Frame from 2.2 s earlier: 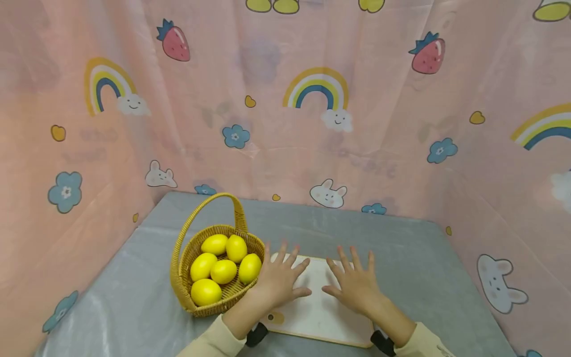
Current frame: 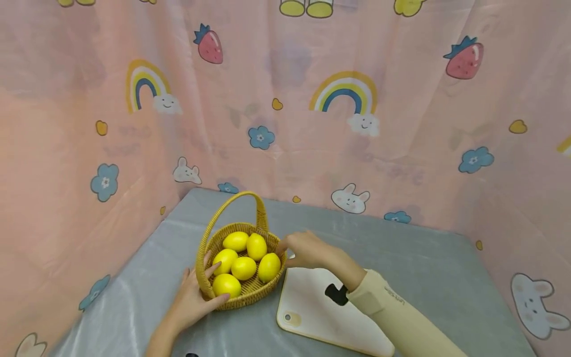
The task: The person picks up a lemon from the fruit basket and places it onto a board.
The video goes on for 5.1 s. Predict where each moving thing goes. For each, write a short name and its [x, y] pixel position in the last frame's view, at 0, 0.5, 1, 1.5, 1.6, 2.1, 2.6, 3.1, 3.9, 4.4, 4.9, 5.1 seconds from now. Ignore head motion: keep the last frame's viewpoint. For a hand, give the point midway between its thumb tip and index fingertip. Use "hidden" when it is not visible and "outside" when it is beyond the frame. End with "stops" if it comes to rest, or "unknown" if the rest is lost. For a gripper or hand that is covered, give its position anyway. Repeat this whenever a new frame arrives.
yellow lemon: [269, 267] [268, 268] [269, 269] [268, 269] [269, 269] [269, 266] [272, 258] [315, 255] [370, 280] stops
right hand: [288, 261] [269, 271] [270, 272] [274, 270] [275, 272] [275, 272] [277, 262] [316, 257] [369, 279] stops

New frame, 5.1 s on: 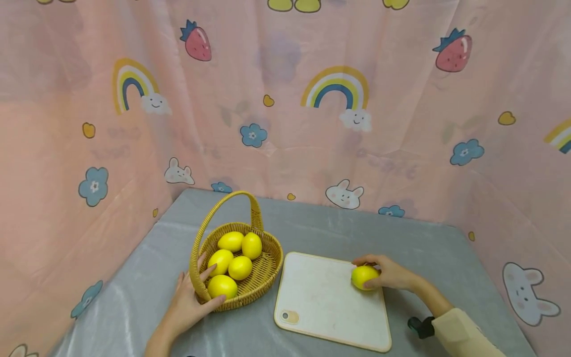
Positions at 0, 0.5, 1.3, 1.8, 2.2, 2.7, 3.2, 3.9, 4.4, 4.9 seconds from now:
yellow lemon: [252, 245] [252, 245] [252, 245] [252, 245] [250, 246] [253, 249] [261, 255] [258, 254] [275, 246] [304, 256]
right hand: [364, 272] [359, 268] [308, 247] [265, 247] [251, 247] [252, 249] [261, 254] [262, 254] [277, 247] [306, 256]

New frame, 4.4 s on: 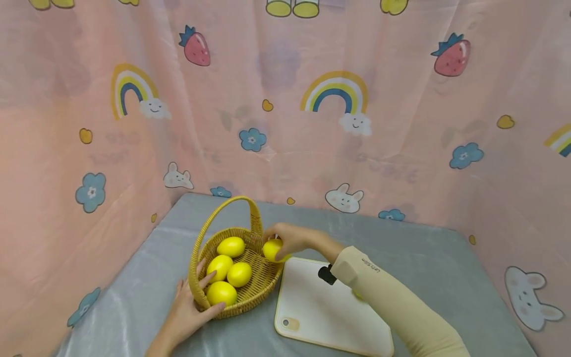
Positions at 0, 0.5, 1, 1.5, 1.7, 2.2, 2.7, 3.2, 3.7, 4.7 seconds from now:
yellow lemon: [275, 251] [305, 261] [331, 276] stops
yellow lemon: [239, 275] [239, 275] [239, 275] [239, 275] [239, 275] [239, 275] [239, 275] [239, 275] [238, 274] [251, 282]
right hand: [277, 252] [307, 260] [330, 275] [332, 277] [332, 278] [329, 277] [302, 258] [261, 258] [237, 270] [252, 281]

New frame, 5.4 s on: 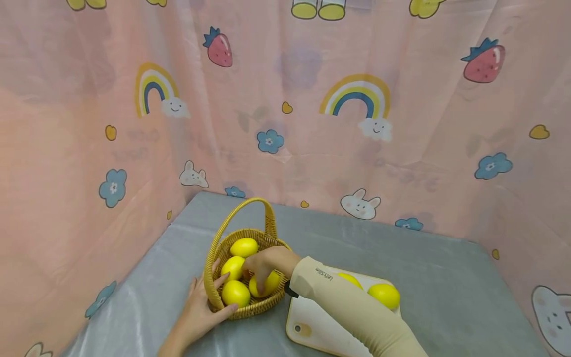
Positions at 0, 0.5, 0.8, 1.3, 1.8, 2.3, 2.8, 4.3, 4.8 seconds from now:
yellow lemon: [264, 285] [264, 284] [267, 285] [274, 277] [292, 266] [312, 264] [315, 273] stops
right hand: [261, 286] [260, 285] [266, 288] [273, 279] [290, 266] [312, 263] [313, 270] [308, 270] [309, 268]

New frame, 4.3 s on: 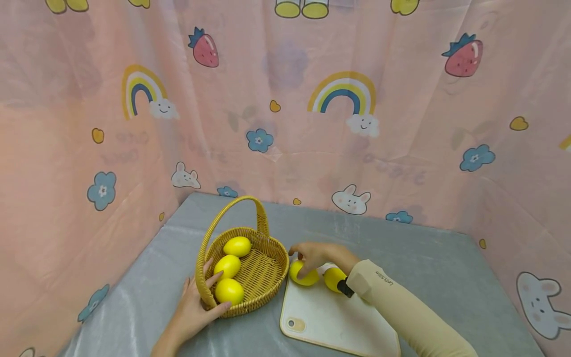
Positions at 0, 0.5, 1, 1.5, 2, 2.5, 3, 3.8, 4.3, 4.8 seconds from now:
yellow lemon: [229, 292] [229, 292] [229, 292] [229, 292] [229, 292] [229, 292] [230, 291] [260, 281] [262, 280] [261, 274]
right hand: [300, 266] [301, 265] [300, 265] [298, 260] [283, 244] [240, 279] [238, 290] [260, 272] [268, 281] [263, 274]

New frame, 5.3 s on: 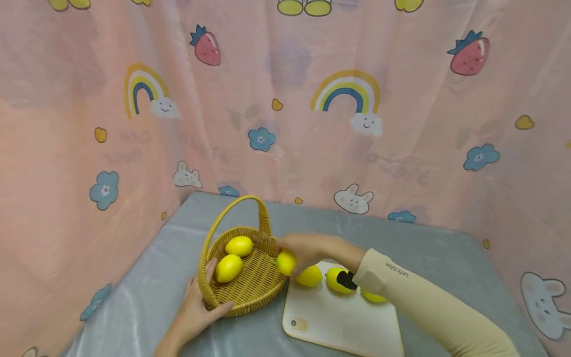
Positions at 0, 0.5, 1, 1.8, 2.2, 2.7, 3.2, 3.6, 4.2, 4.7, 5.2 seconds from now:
yellow lemon: [288, 263] [336, 298] [376, 318] [378, 328] [379, 328] [386, 331] stops
yellow lemon: [239, 246] [239, 246] [239, 246] [239, 246] [239, 246] [239, 246] [239, 246] [235, 247] [244, 260] [251, 262] [259, 251]
right hand: [293, 267] [336, 301] [374, 319] [378, 329] [371, 314] [302, 267] [254, 247] [241, 245] [250, 261] [255, 263] [259, 254]

